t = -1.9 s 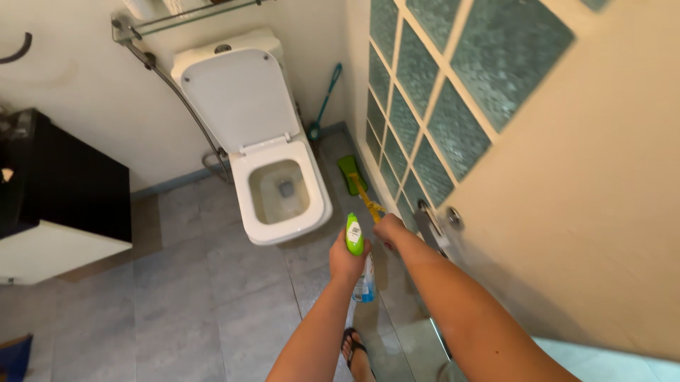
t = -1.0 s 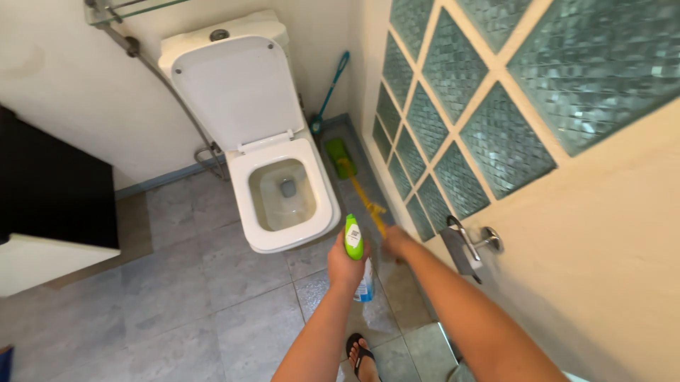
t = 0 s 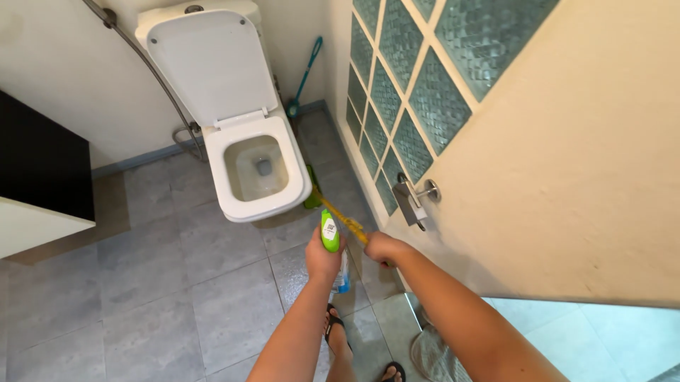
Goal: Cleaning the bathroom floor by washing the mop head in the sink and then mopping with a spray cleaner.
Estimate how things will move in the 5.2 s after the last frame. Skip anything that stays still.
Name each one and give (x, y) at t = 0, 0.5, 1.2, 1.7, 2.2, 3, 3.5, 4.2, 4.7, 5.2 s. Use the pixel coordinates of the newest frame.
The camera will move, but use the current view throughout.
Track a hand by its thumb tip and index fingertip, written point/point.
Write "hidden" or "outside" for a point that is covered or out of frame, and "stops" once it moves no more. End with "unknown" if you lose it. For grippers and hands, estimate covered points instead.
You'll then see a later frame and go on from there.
green flat mop with yellow handle: (328, 206) (328, 193) (338, 236) (340, 242) (346, 222) (337, 198) (332, 265) (283, 372) outside outside
spray bottle with green nozzle: (335, 250) (340, 257) (343, 296) (356, 313) (338, 299) (313, 288) (301, 357) outside outside outside
left hand: (344, 236)/(324, 222) (348, 242)/(329, 228) (351, 277)/(328, 261) (365, 298)/(345, 280) (348, 286)/(329, 266) (323, 277)/(310, 255) (312, 339)/(295, 316) outside outside outside
right hand: (368, 249)/(361, 241) (352, 225)/(348, 225) (381, 279)/(377, 275) (379, 287)/(377, 270) (393, 266)/(389, 254) (365, 240)/(368, 234) (371, 331)/(368, 315) outside outside outside

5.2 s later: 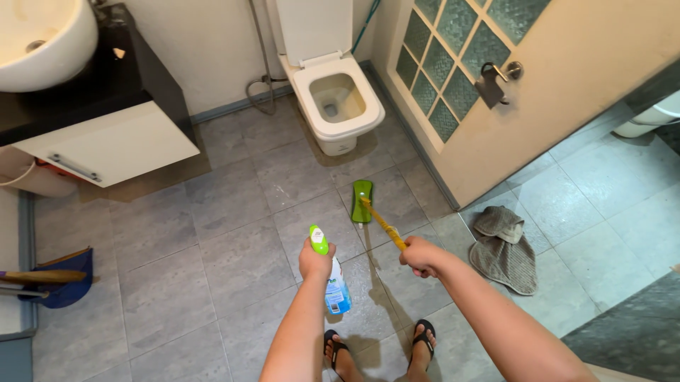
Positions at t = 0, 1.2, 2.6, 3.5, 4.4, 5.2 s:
green flat mop with yellow handle: (376, 216) (254, 137) (270, 120) (279, 114) (270, 113) (219, 121)
spray bottle with green nozzle: (329, 270) (255, 194) (228, 168) (230, 159) (223, 164) (190, 171)
left hand: (333, 246)/(315, 238) (258, 179)/(243, 171) (233, 155)/(221, 146) (238, 146)/(229, 137) (228, 152)/(216, 142) (192, 159)/(180, 149)
right hand: (403, 261)/(400, 251) (293, 156)/(291, 148) (291, 151)/(291, 147) (307, 147)/(308, 145) (290, 147)/(295, 145) (244, 153)/(248, 150)

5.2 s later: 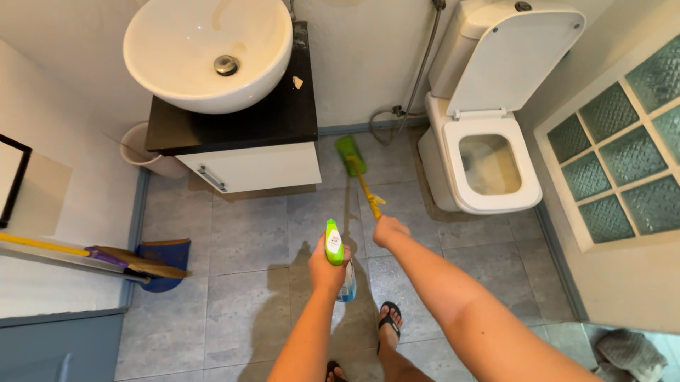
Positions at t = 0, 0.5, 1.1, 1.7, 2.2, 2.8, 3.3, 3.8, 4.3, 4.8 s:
green flat mop with yellow handle: (362, 184) (364, 229) (402, 326) outside (403, 305) (399, 347) outside outside (419, 351) outside
spray bottle with green nozzle: (340, 261) (333, 314) outside outside outside outside outside outside (321, 374) outside
left hand: (347, 249)/(331, 229) (344, 300)/(328, 275) outside/(357, 354) outside outside/(347, 365) outside/(340, 361) outside outside outside/(352, 352) outside
right hand: (382, 230)/(384, 223) (417, 281)/(413, 274) outside outside (427, 367)/(423, 357) outside outside outside outside outside

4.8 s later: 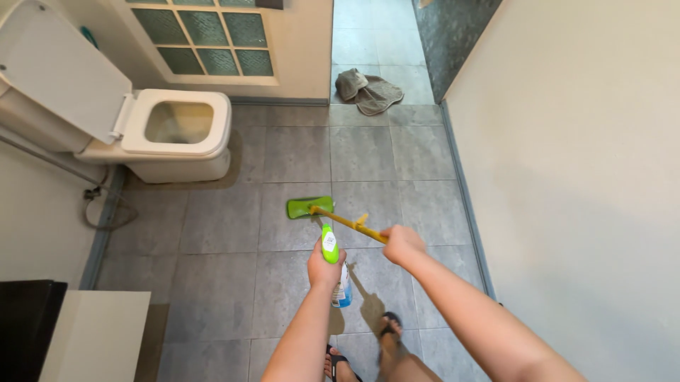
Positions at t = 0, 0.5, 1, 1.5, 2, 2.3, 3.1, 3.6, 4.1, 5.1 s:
green flat mop with yellow handle: (338, 219) (314, 193) (335, 204) (358, 233) (354, 202) (369, 221) (387, 224) (405, 194) (448, 279) (458, 237)
spray bottle with green nozzle: (336, 266) (321, 257) (313, 267) (322, 272) (319, 280) (321, 279) (356, 279) (349, 259) (378, 295) (409, 295)
left hand: (343, 252)/(327, 236) (328, 245)/(309, 232) (324, 253)/(307, 236) (332, 261)/(320, 240) (329, 271)/(321, 251) (333, 270)/(325, 248) (370, 270)/(362, 248) (364, 252)/(356, 231) (395, 293)/(390, 266) (423, 287)/(412, 262)
right hand: (390, 247)/(380, 234) (346, 222)/(347, 212) (394, 233)/(388, 224) (393, 286)/(388, 275) (382, 249)/(379, 244) (413, 281)/(405, 268) (389, 265)/(396, 255) (427, 247)/(426, 236) (476, 349)/(472, 330) (483, 285)/(483, 277)

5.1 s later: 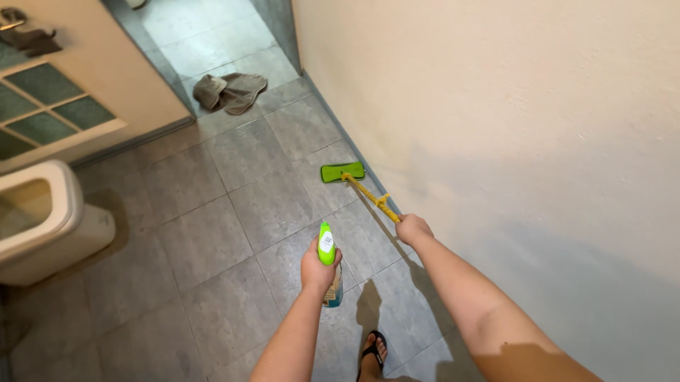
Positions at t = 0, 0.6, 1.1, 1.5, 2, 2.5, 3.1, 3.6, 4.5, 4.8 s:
green flat mop with yellow handle: (363, 190) (392, 224) (400, 233) (404, 235) (407, 220) (378, 195) (349, 164) (320, 112) (334, 161) (336, 175)
spray bottle with green nozzle: (329, 264) (345, 255) (355, 260) (354, 258) (355, 255) (352, 249) (334, 235) (310, 180) (327, 194) (338, 214)
left hand: (339, 251)/(322, 233) (355, 241)/(338, 224) (369, 245)/(357, 225) (368, 240)/(353, 224) (368, 235)/(352, 219) (363, 232)/(346, 215) (342, 218)/(327, 206) (318, 168)/(304, 157) (335, 179)/(317, 168) (344, 199)/(323, 187)
right hand: (399, 223)/(398, 216) (442, 222)/(436, 218) (411, 206)/(411, 206) (429, 186)/(425, 203) (469, 191)/(456, 190) (417, 230)/(419, 224) (385, 201)/(385, 201) (347, 132)/(345, 132) (389, 180)/(378, 172) (379, 191)/(372, 184)

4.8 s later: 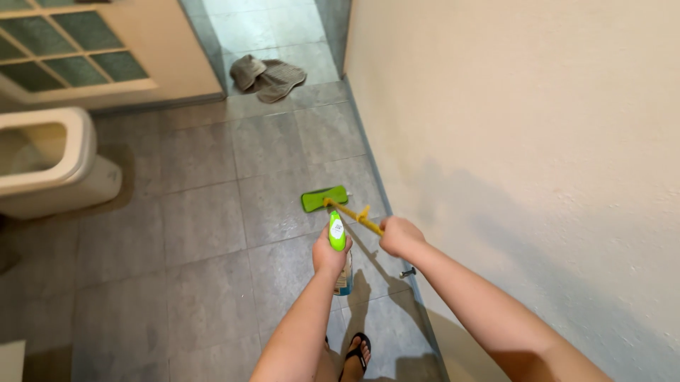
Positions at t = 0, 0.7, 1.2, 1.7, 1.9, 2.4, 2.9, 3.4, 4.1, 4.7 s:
green flat mop with yellow handle: (347, 212) (330, 171) (333, 215) (340, 304) (340, 301) (339, 267) (351, 296) (319, 264) (161, 342) outside
spray bottle with green nozzle: (340, 253) (294, 254) (306, 278) (331, 340) (323, 341) (329, 349) (337, 345) (320, 352) (140, 370) outside
left hand: (349, 239)/(332, 221) (303, 242)/(283, 227) (312, 269)/(298, 248) (339, 324)/(318, 304) (333, 327)/(311, 307) (336, 330)/(310, 312) (343, 329)/(319, 310) (328, 338)/(302, 319) (141, 351)/(100, 351) outside
right hand: (387, 241)/(382, 230) (365, 204)/(359, 197) (372, 260)/(365, 248) (403, 347)/(388, 337) (391, 344)/(380, 333) (390, 310)/(384, 305) (400, 339)/(387, 325) (330, 310)/(325, 299) (110, 288)/(122, 277) outside

